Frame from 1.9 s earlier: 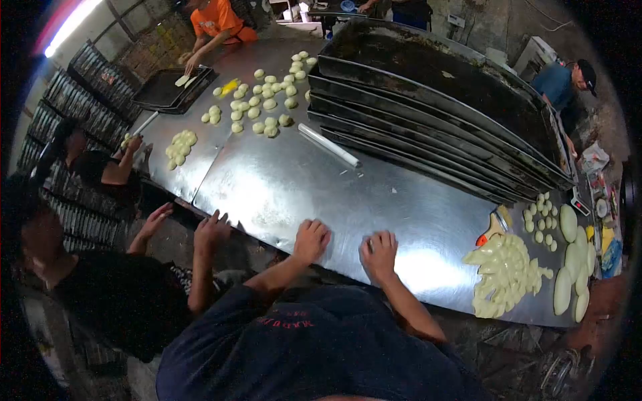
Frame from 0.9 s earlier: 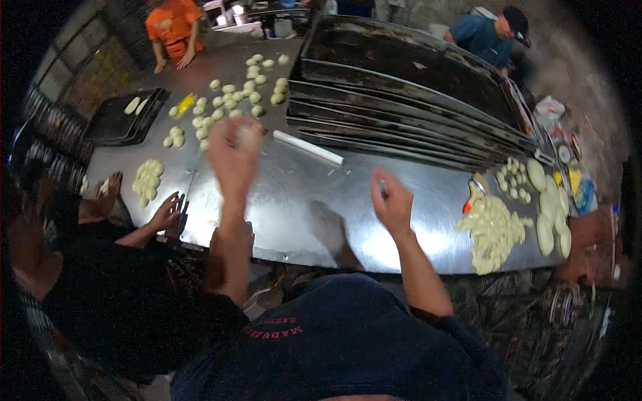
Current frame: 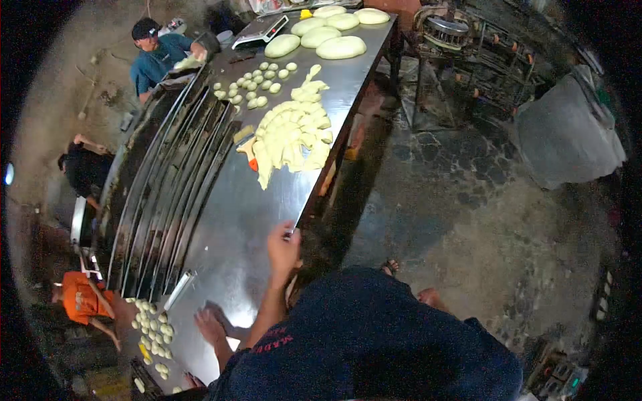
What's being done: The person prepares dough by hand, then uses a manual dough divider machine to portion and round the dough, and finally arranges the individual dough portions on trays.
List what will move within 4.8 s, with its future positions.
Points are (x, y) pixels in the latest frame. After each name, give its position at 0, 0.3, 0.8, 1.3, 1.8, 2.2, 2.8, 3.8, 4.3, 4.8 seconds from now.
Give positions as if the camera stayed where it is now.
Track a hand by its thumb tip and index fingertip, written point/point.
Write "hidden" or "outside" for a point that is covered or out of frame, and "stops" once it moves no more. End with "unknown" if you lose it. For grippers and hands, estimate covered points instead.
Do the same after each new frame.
left hand: (297, 232)/(293, 225) (357, 230)/(353, 223) (375, 191)/(372, 191) (345, 106)/(343, 106) (328, 84)/(327, 87) (348, 80)/(343, 84) (428, 204)/(429, 209) (352, 102)/(348, 105) (302, 90)/(288, 95) (308, 86)/(298, 93)
right hand: (423, 290)/(421, 293) (435, 256)/(434, 258) (437, 257)/(439, 261) (429, 156)/(431, 159) (339, 61)/(332, 58) (331, 59)/(326, 57) (344, 70)/(335, 65) (350, 66)/(337, 60) (318, 69)/(304, 66) (315, 81)/(307, 83)

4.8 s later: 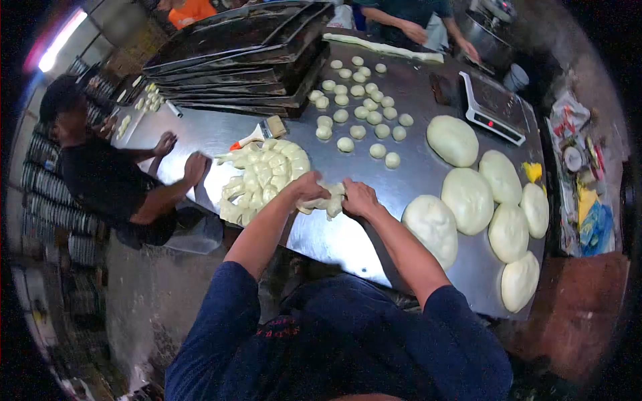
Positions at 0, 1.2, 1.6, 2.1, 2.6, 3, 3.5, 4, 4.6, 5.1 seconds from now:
pastry brush with orange-tipped handle: (260, 132) (260, 132) (260, 132) (260, 132) (268, 134) (328, 131) (376, 176) (321, 256) (463, 295) (547, 177)
small clump of cut dough pieces: (328, 200) (212, 111) (157, 137) (157, 137) hidden hidden hidden hidden hidden hidden
left hand: (325, 194)/(322, 181) (178, 128)/(172, 121) (178, 228)/(175, 225) (253, 310)/(256, 313) (256, 312)/(256, 315) (252, 319)/(256, 322) (273, 270)/(276, 270) (261, 289)/(264, 291) (328, 251)/(327, 244) (354, 241)/(350, 227)
right hand: (345, 202)/(344, 191) (164, 102)/(164, 96) (190, 178)/(182, 172) (278, 150)/(265, 139) (254, 140)/(251, 136) (313, 135)/(316, 138) (374, 169)/(372, 161) (309, 267)/(310, 258) (471, 302)/(471, 297) (543, 180)/(546, 174)

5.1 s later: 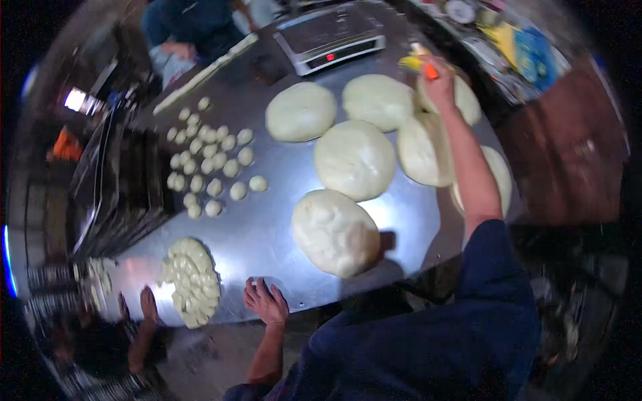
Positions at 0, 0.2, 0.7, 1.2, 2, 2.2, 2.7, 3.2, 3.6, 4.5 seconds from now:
pastry brush with orange-tipped handle: (423, 60) (395, 61) (209, 116) (198, 154) outside outside outside outside outside outside
left hand: (272, 287)/(260, 279) (271, 287)/(258, 278) (273, 288)/(256, 277) (277, 289)/(258, 279) (268, 336)/(255, 328) (287, 366)/(281, 360) (305, 387)/(307, 386) (296, 383)/(300, 384) (298, 396)/(303, 396) (298, 388)/(300, 386)
right hand: (422, 67)/(419, 57) (403, 60)/(402, 55) (227, 110)/(226, 108) (234, 132)/(236, 129) (385, 328)/(383, 321) (382, 330)/(381, 319) (327, 340)/(319, 332) (293, 347)/(282, 348) (285, 345)/(263, 340) (342, 308)/(333, 275)

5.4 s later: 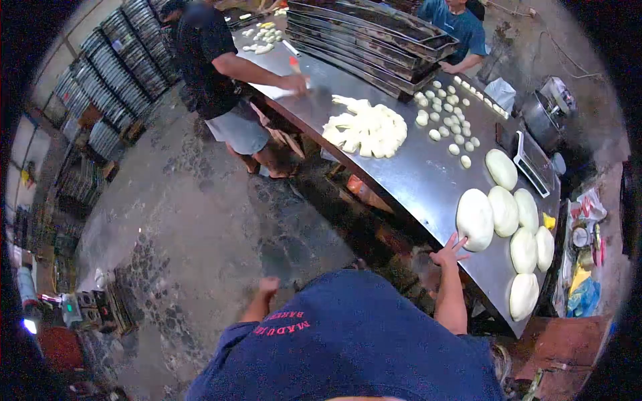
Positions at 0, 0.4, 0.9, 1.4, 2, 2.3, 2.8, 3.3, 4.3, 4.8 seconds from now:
left hand: (277, 280)/(277, 283) (278, 281)/(279, 284) (272, 275)/(273, 278) (276, 280)/(274, 282) (289, 277)/(286, 279) (278, 291)/(273, 295) (287, 286)/(283, 287) (287, 281)/(283, 282) (161, 332)/(179, 347) outside
right hand: (431, 255)/(458, 234) (465, 261)/(475, 264) (472, 264)/(468, 283) (472, 264)/(469, 281) (474, 262)/(471, 277) (472, 259)/(470, 272) (471, 258)/(468, 267) (455, 278)/(461, 275) (368, 226)/(372, 215) (378, 218)/(382, 203)

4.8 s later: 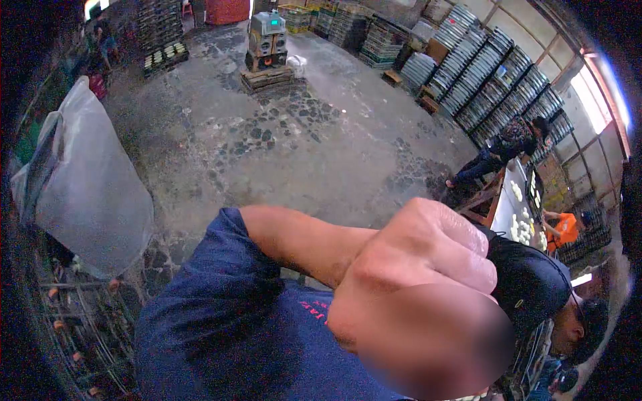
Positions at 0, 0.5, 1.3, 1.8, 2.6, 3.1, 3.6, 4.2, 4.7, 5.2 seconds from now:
left hand: (443, 349)/(444, 313) (337, 235)/(326, 237) (322, 248)/(318, 251) (290, 258)/(287, 256) (296, 257)/(294, 256) (309, 261)/(307, 258) (303, 260)/(302, 256) (303, 259)/(301, 258) (297, 265)/(294, 266) (327, 254)/(324, 254)
right hand: (389, 364)/(400, 366) (393, 397)/outside outside outside outside outside outside outside outside outside

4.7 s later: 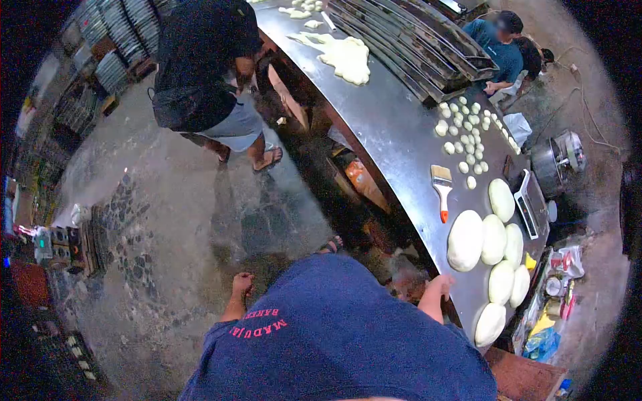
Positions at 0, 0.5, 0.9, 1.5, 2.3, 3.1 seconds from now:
pastry brush with orange-tipped handle: (441, 186) (441, 186) (454, 174) (361, 98) (385, 108) (384, 147)
left hand: (252, 274)/(253, 276) (244, 242)/(244, 244) (284, 195)/(285, 197) (275, 186)/(272, 189) (273, 165)/(270, 171) (298, 169)/(296, 172)
right hand: (454, 284)/(443, 304) (441, 228)/(457, 220) (468, 188)/(466, 187) (365, 86)/(363, 87) (379, 100)/(375, 101) (394, 146)/(393, 145)

